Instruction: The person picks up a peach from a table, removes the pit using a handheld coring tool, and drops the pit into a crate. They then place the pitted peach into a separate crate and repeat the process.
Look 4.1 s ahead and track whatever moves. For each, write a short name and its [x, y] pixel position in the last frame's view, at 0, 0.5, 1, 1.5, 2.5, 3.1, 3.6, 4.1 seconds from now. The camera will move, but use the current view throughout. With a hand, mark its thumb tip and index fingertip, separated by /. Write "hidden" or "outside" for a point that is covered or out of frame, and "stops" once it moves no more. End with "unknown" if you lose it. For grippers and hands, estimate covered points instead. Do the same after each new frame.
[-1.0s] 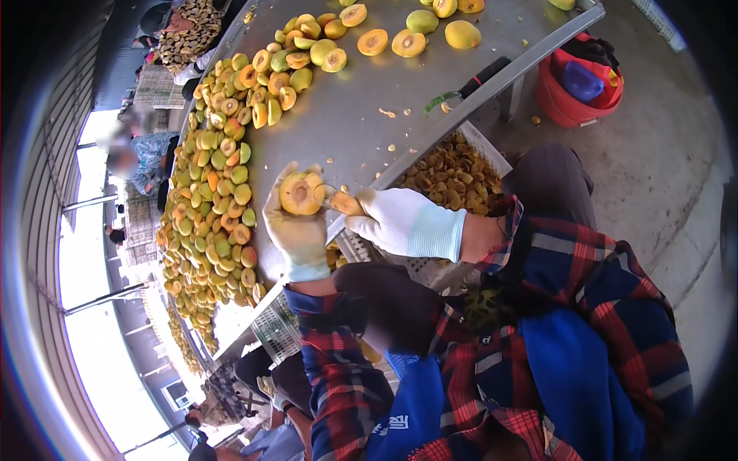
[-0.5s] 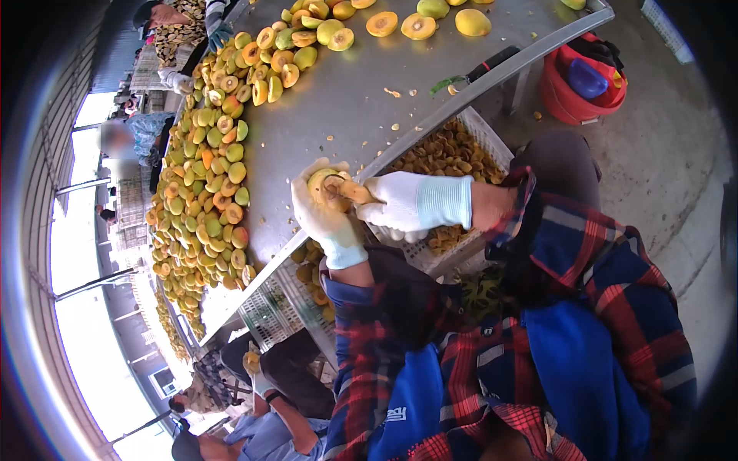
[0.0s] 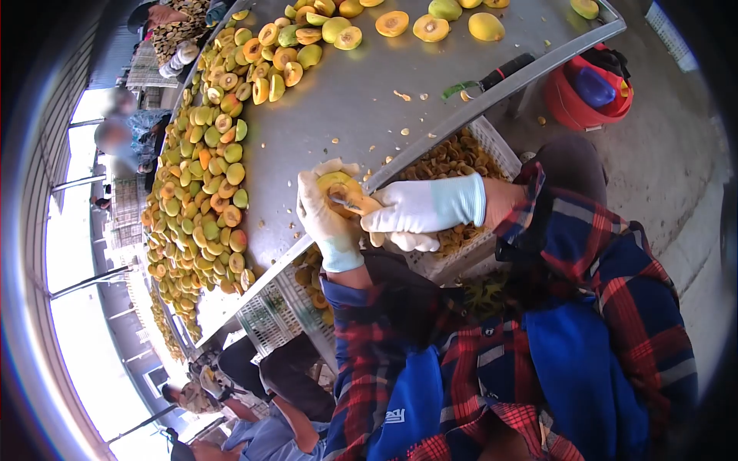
yellow peach half: [339, 191] [345, 190] [342, 190] [346, 197] [335, 194] [347, 190] [339, 199] [305, 220]
wooden-handled coring tool: [362, 203] [366, 204] [361, 211] [370, 205] [360, 216] [372, 209] [362, 227] [393, 235]
left hand: [294, 178]/[329, 166] [309, 172]/[339, 165] [307, 180]/[333, 165] [309, 179]/[339, 167] [291, 191]/[322, 171] [299, 187]/[330, 167] [292, 196]/[326, 176] [264, 228]/[290, 198]
right hand: [364, 226]/[384, 246] [365, 222]/[381, 249] [362, 226]/[374, 256] [369, 221]/[395, 249] [357, 232]/[379, 251] [368, 222]/[397, 248] [363, 216]/[381, 258] [393, 254]/[408, 244]

